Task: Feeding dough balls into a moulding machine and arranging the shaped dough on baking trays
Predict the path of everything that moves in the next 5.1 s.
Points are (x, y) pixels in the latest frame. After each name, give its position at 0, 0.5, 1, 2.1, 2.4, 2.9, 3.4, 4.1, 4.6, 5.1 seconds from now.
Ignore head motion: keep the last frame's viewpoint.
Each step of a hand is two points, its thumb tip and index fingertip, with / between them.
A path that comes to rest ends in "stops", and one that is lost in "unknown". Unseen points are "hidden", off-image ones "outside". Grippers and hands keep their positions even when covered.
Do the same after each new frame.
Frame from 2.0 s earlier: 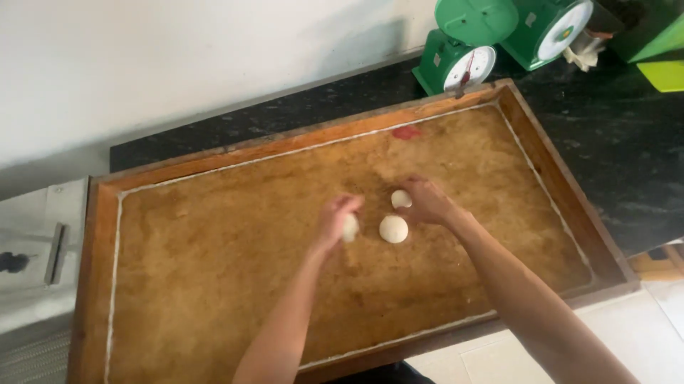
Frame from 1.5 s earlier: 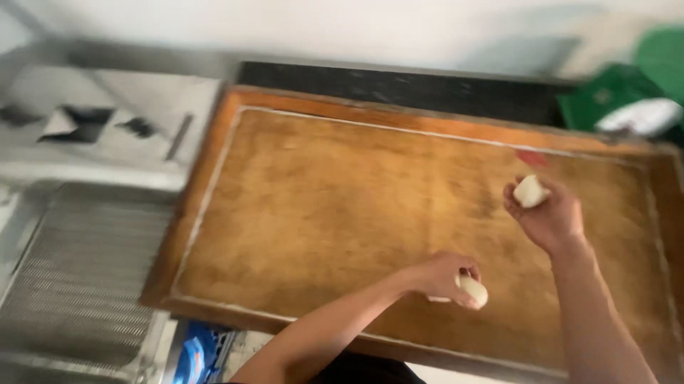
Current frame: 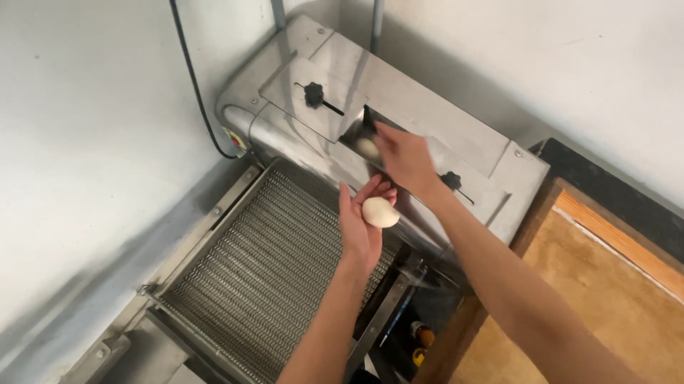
white dough ball: (379, 212) (375, 144) hidden hidden hidden hidden hidden hidden hidden hidden
left hand: (338, 181)/(378, 174) (346, 185)/(367, 174) (340, 303)/(363, 301) unknown
right hand: (374, 143)/(373, 126) (370, 144)/(375, 125) (502, 203)/(490, 190) outside outside outside outside unknown

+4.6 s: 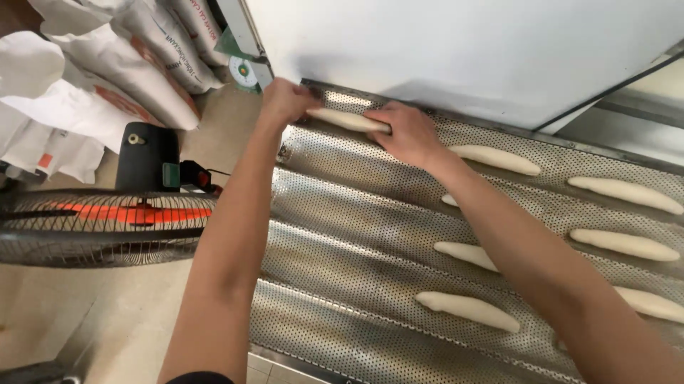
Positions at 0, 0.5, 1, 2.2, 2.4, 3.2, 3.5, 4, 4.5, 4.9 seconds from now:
shaped dough log: hidden outside (632, 325) (332, 171) (327, 166) stops
shaped dough log: hidden hidden hidden hidden hidden (629, 314) (658, 315) outside outside outside
left hand: (325, 104)/(317, 100) (422, 116)/(419, 114) outside (316, 159)/(309, 152) (308, 152)/(294, 143) (670, 255)/(654, 249) outside/(664, 272) outside/(645, 381) (435, 381)/(419, 358) outside
right hand: (374, 132)/(365, 114) outside (640, 321)/(648, 331) (355, 188)/(350, 171) (455, 191)/(453, 175) (613, 317)/(635, 318) (644, 309)/(644, 306) outside/(637, 363) outside outside

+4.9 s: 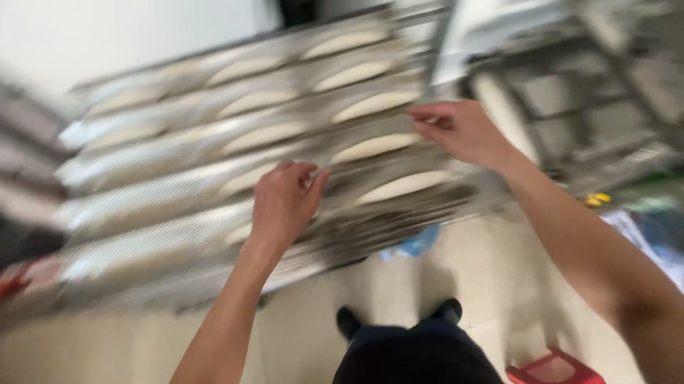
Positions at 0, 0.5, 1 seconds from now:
left hand: (330, 177)/(317, 175) outside outside
right hand: (418, 128)/(412, 116) outside outside

